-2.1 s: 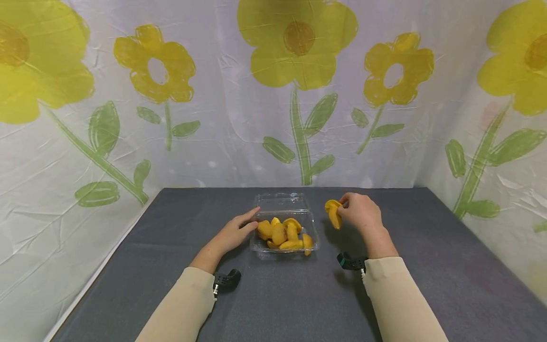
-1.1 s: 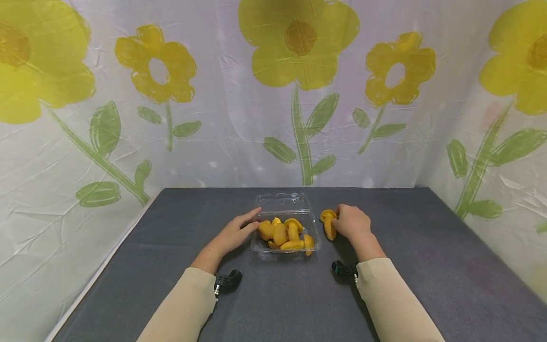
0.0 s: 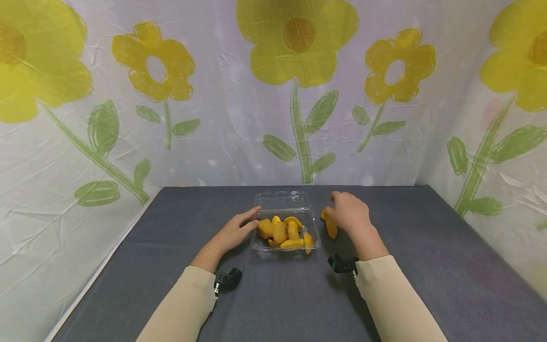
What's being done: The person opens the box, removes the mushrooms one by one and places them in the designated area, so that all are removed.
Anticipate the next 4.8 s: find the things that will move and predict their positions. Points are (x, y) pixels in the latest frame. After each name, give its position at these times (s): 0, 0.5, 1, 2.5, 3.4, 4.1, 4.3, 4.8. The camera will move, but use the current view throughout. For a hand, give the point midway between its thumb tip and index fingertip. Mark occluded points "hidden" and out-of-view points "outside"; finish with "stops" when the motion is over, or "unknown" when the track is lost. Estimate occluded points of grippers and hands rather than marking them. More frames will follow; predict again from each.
yellow mushroom: (297, 243) (297, 243) (297, 243) (298, 232) (305, 215) (320, 206) (323, 204) (331, 203)
right hand: (323, 205) (309, 205) (294, 218) (304, 228) (308, 216) (322, 202) (324, 200) (329, 196)

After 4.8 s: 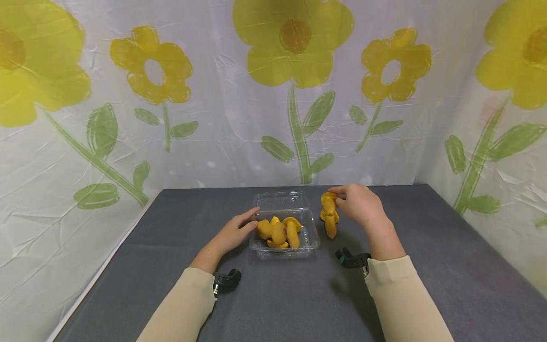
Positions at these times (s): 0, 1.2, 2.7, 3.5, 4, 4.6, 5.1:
yellow mushroom: (329, 203) (348, 216) (353, 218) (350, 219) (350, 219) (353, 219) (354, 222)
right hand: (327, 196) (345, 206) (349, 209) (346, 214) (346, 214) (349, 212) (343, 205)

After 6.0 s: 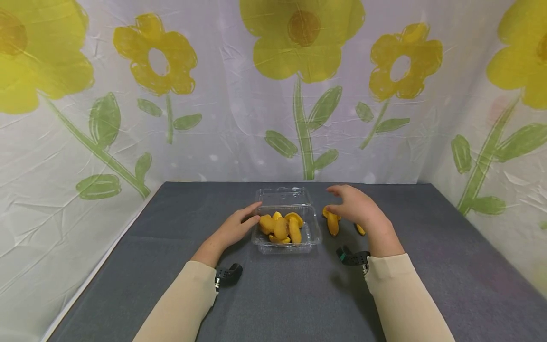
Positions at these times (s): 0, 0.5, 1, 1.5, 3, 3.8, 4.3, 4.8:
yellow mushroom: (277, 227) (277, 227) (277, 227) (276, 227) (287, 221) (304, 210) (320, 207) (339, 205)
right hand: (321, 199) (303, 203) (284, 217) (276, 234) (288, 215) (302, 202) (318, 196) (332, 191)

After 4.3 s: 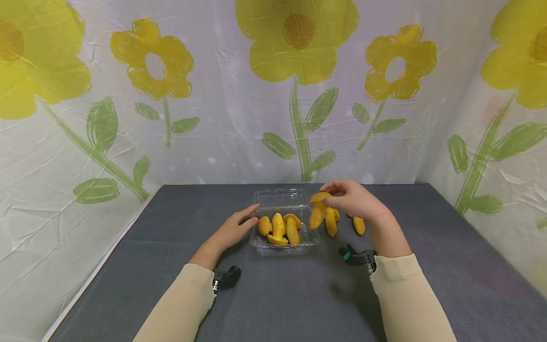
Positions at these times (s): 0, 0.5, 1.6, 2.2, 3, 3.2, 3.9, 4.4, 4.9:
yellow mushroom: (318, 208) (336, 206) (359, 204) (372, 204) (383, 212) (383, 214) (384, 218) stops
right hand: (315, 197) (329, 192) (353, 189) (365, 191) (379, 199) (381, 202) (384, 207) (385, 207) (386, 202)

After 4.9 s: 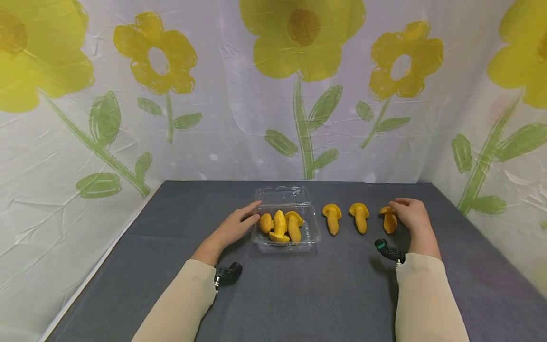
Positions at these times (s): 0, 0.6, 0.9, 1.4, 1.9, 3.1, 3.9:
right hand: (389, 201) (371, 190) (365, 183) (341, 183) (313, 192) (286, 220) (285, 222)

